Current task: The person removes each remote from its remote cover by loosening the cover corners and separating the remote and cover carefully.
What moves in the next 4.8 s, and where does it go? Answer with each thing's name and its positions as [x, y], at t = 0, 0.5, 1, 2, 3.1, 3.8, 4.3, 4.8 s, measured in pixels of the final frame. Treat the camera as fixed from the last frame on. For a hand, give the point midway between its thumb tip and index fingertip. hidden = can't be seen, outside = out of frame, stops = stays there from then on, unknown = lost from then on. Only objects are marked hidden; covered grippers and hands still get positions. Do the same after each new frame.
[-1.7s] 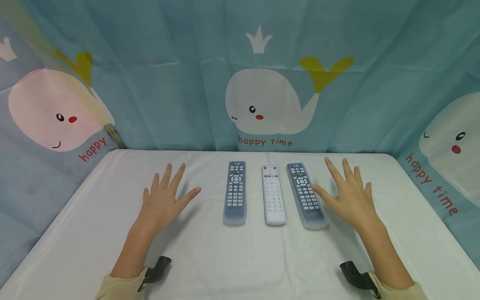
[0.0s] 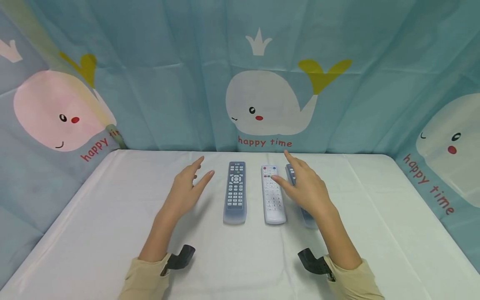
left hand: [201, 165] [209, 167] [213, 167] [218, 177] [222, 186] [221, 184] [223, 182] [222, 180]
right hand: [276, 165] [262, 165] [249, 168] [240, 177] [236, 189] [236, 187] stops

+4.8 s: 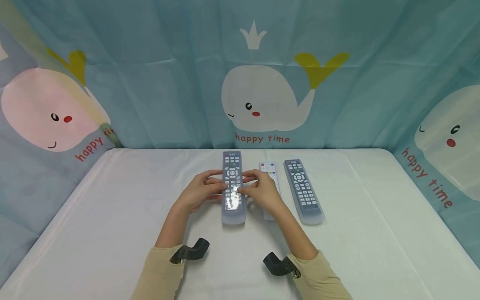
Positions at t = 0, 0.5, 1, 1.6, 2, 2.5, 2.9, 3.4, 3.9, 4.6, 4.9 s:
black remote control: [233, 185] [235, 181] [235, 178] [234, 174] [235, 172] [236, 170] [233, 171] [234, 176] [234, 179] [233, 182] [233, 184]
translucent silicone remote cover: [233, 188] [235, 184] [235, 181] [234, 176] [235, 174] [236, 170] [233, 171] [234, 175] [234, 178] [233, 181] [233, 183]
left hand: [219, 178] [221, 172] [221, 170] [220, 169] [220, 167] [218, 166] [221, 171] [221, 173] [221, 175] [218, 177] [216, 174]
right hand: [235, 183] [238, 178] [239, 172] [242, 166] [242, 166] [242, 165] [241, 167] [238, 171] [237, 174] stops

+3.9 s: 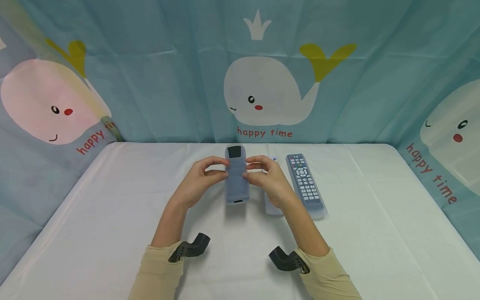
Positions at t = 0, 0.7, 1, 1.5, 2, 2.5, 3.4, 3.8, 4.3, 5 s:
black remote control: [236, 174] [235, 177] [236, 179] stops
translucent silicone remote cover: [236, 173] [235, 176] [236, 178] stops
left hand: [223, 170] [220, 172] [218, 169] [219, 172] [219, 168] [219, 162] [216, 155] [215, 153] stops
right hand: [240, 169] [239, 172] [238, 172] [237, 172] [236, 169] [238, 163] [238, 153] [237, 148] stops

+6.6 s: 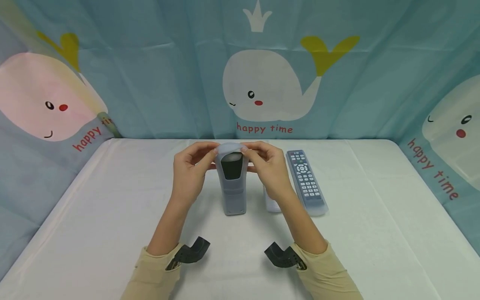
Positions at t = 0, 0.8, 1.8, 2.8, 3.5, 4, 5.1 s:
left hand: [212, 149] [211, 149] [209, 154] [210, 156] [212, 156] [211, 156] [219, 159]

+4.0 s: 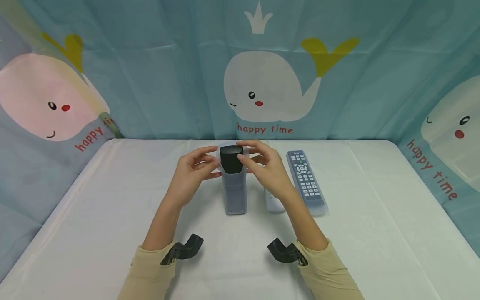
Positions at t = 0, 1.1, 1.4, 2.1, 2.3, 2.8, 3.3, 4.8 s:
black remote control: [234, 178] [238, 176] [237, 174] [238, 169] stops
translucent silicone remote cover: [234, 179] [238, 177] [237, 175] [238, 170] [238, 170] [240, 168] [236, 168] [234, 171]
left hand: [212, 156] [220, 159] [221, 167] [220, 179] [220, 181] [218, 184] [210, 182] [204, 179]
right hand: [234, 150] [237, 151] [240, 148] [247, 143] [250, 142] [253, 140] [254, 142] [256, 149]

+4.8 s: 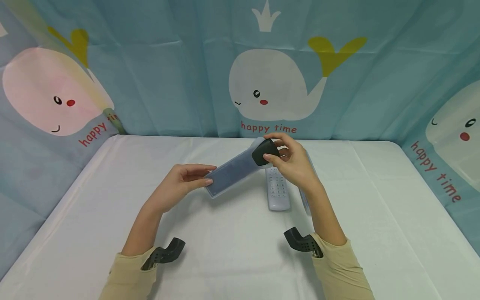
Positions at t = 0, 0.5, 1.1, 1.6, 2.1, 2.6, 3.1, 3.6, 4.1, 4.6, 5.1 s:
black remote control: [242, 167] [243, 167] [243, 165] [244, 164] [246, 164] [249, 163] [250, 162] stops
right hand: [260, 147] [261, 147] [264, 146] [266, 146] [268, 145] [270, 145] [272, 144] stops

